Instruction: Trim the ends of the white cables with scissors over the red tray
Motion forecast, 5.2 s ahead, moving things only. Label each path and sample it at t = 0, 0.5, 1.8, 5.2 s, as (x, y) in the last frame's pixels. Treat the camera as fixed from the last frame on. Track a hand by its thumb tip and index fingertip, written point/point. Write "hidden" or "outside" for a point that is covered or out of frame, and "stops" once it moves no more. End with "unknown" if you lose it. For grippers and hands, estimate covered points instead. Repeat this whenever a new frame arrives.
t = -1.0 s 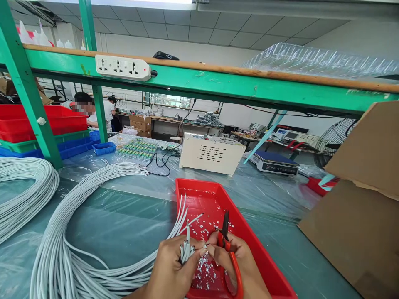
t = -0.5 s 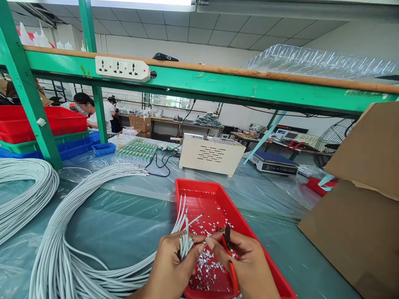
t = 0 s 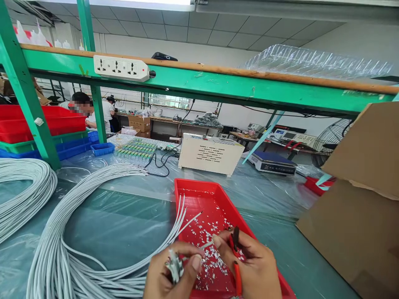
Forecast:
red-handled scissors: (236, 254) (223, 242) (214, 258) hidden
bunch of white cables: (175, 266) (174, 234) (172, 233) (147, 257)
left hand: (203, 253)/(204, 255) (198, 238)/(204, 240) (202, 246)/(204, 255) (176, 244)/(177, 262)
right hand: (212, 241)/(217, 250) (207, 238)/(213, 257) (202, 250)/(200, 241) unknown

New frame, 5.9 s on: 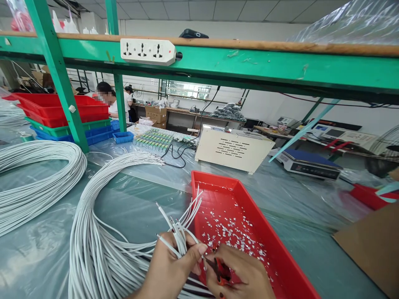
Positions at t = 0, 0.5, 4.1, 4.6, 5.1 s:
red-handled scissors: (221, 274) (232, 258) hidden hidden (214, 265)
bunch of white cables: (180, 243) (177, 240) (179, 241) (182, 239) (178, 233)
left hand: (209, 242)/(201, 253) (202, 236)/(200, 247) (206, 242)/(197, 258) (207, 241)/(199, 255) (197, 227)/(192, 248)
right hand: (212, 265)/(210, 276) (223, 246)/(223, 254) unknown

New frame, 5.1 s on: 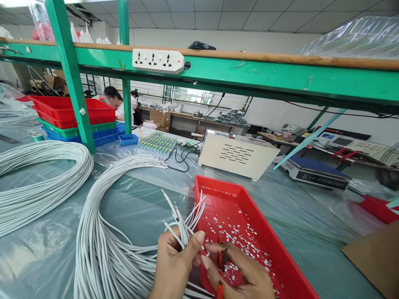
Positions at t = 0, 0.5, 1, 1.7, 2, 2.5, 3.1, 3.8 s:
red-handled scissors: (221, 269) (258, 263) (247, 251) (252, 258) (250, 256) (253, 252) (252, 252) (261, 242)
bunch of white cables: (184, 236) (174, 241) (185, 245) (192, 252) (194, 250) (194, 244) (197, 244) (208, 234)
left hand: (204, 230)/(199, 252) (204, 236)/(204, 237) (214, 245)/(213, 244) (219, 253)/(222, 252) (221, 252)/(221, 248) (220, 245)/(216, 243) (225, 250)/(225, 253) (221, 240)/(224, 256)
right hand: (211, 257)/(208, 251) (235, 248)/(232, 250) (220, 248)/(217, 239) (228, 256)/(229, 257) (228, 255)/(230, 256) (242, 238)/(239, 238) (228, 248)/(228, 254) (242, 230)/(242, 239)

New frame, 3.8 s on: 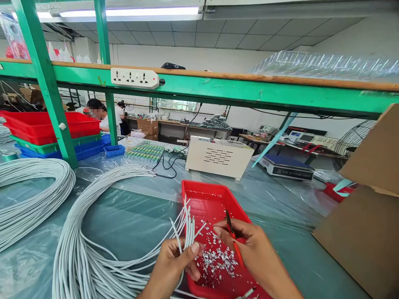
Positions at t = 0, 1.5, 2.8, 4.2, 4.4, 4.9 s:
red-handled scissors: (234, 238) (216, 254) (217, 259) (218, 261) (218, 262) (220, 259)
bunch of white cables: (188, 238) (172, 240) (176, 246) (179, 260) (182, 266) (184, 263)
left hand: (199, 241)/(204, 257) (193, 240)/(196, 244) (195, 250)/(194, 252) (189, 248)/(189, 263) (189, 253)/(190, 265) (193, 253)/(194, 264)
right hand: (217, 228)/(219, 237) (200, 252)/(225, 266) (203, 253)/(222, 267) (195, 250)/(195, 249) (196, 252)/(195, 252) (199, 251)/(201, 257)

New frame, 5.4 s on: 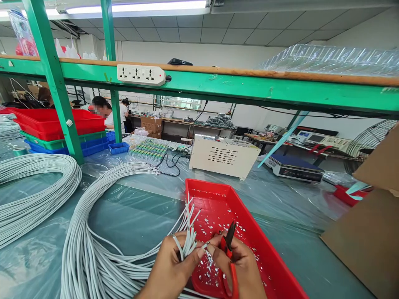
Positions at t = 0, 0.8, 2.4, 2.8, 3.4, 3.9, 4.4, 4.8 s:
red-handled scissors: (228, 250) (226, 254) (240, 261) (242, 225) (233, 249) (219, 238) (231, 251) (220, 265)
bunch of white cables: (188, 246) (182, 246) (186, 249) (186, 242) (184, 245) (183, 251) (174, 243) (181, 258)
left hand: (202, 249)/(204, 247) (201, 245)/(205, 254) (200, 248)/(207, 256) (203, 247)/(202, 246) (207, 250)/(205, 255) (205, 253)/(206, 259) (198, 242)/(196, 247) (200, 248)/(203, 253)
right hand: (205, 247)/(210, 250) (202, 249)/(207, 255) (210, 254)/(210, 259) (242, 228)/(244, 236) (207, 245)/(211, 250) (201, 244)/(204, 251) (213, 240)/(211, 237) (221, 259)/(204, 247)

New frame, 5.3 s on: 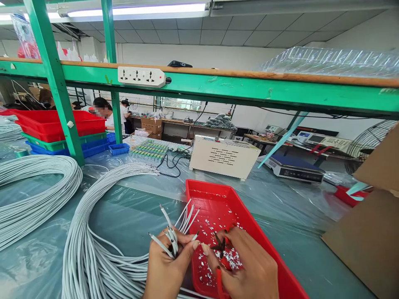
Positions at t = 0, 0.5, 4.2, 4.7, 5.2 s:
red-handled scissors: (222, 256) (214, 248) hidden (236, 246) (231, 246)
bunch of white cables: (173, 244) (172, 244) (176, 246) (181, 244) (184, 249)
left hand: (197, 241)/(195, 245) (196, 242)/(193, 246) (192, 244)/(191, 238) (201, 241)/(202, 248) (207, 251)/(203, 249)

